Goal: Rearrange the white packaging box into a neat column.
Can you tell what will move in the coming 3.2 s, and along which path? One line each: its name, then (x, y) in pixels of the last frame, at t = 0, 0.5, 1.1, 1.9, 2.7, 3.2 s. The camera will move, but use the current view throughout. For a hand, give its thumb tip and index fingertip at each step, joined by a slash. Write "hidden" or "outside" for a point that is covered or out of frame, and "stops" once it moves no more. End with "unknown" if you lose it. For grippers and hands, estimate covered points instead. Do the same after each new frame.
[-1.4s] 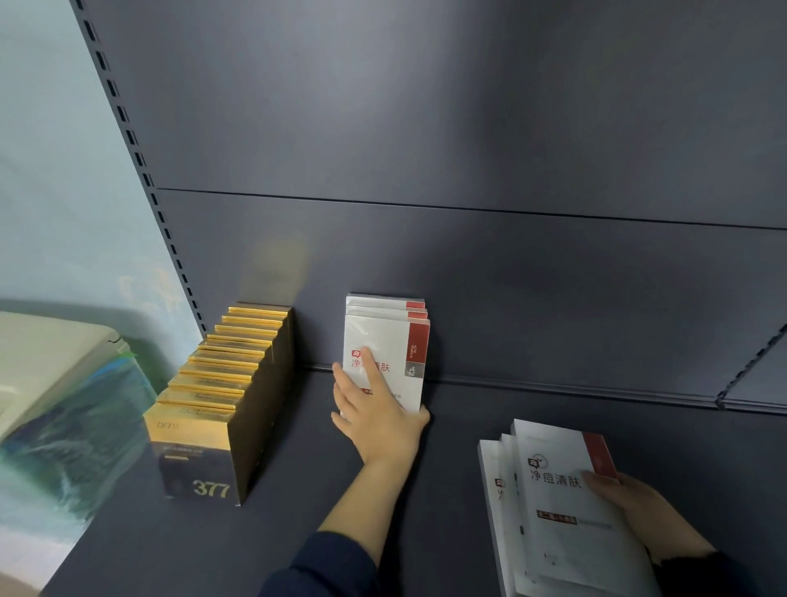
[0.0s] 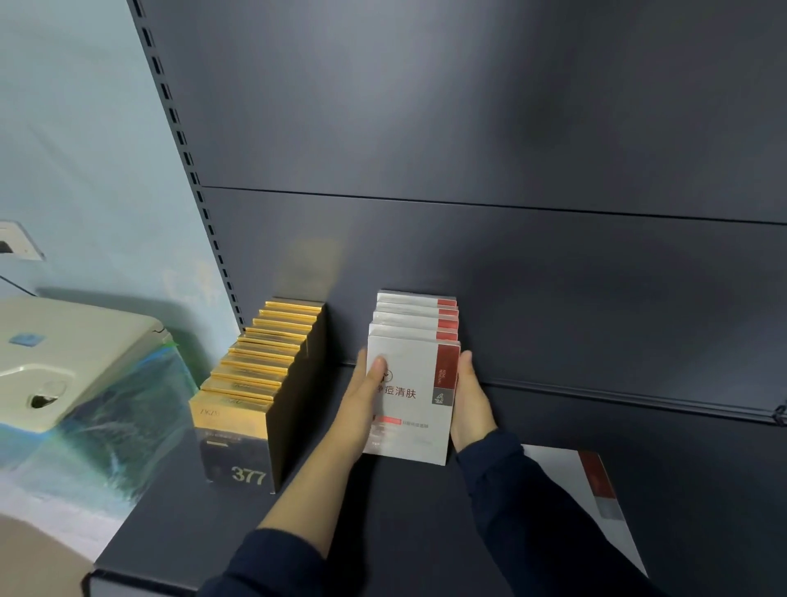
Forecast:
pair of white boxes with red stripe: (411, 398) (411, 396) (413, 346) stops
white box with red stripe: (590, 505) (590, 505) (577, 536) (411, 444) (407, 406) (403, 408)
left hand: (393, 355)/(389, 349) (366, 349)/(403, 362) (511, 499)/(496, 472) (373, 428)/(368, 400) (360, 390)/(389, 395) (356, 384)/(375, 388)
right hand: (461, 351)/(419, 359) (462, 348)/(421, 360) (573, 450)/(587, 456) (452, 402)/(447, 379) (447, 378)/(428, 392) (461, 384)/(431, 387)

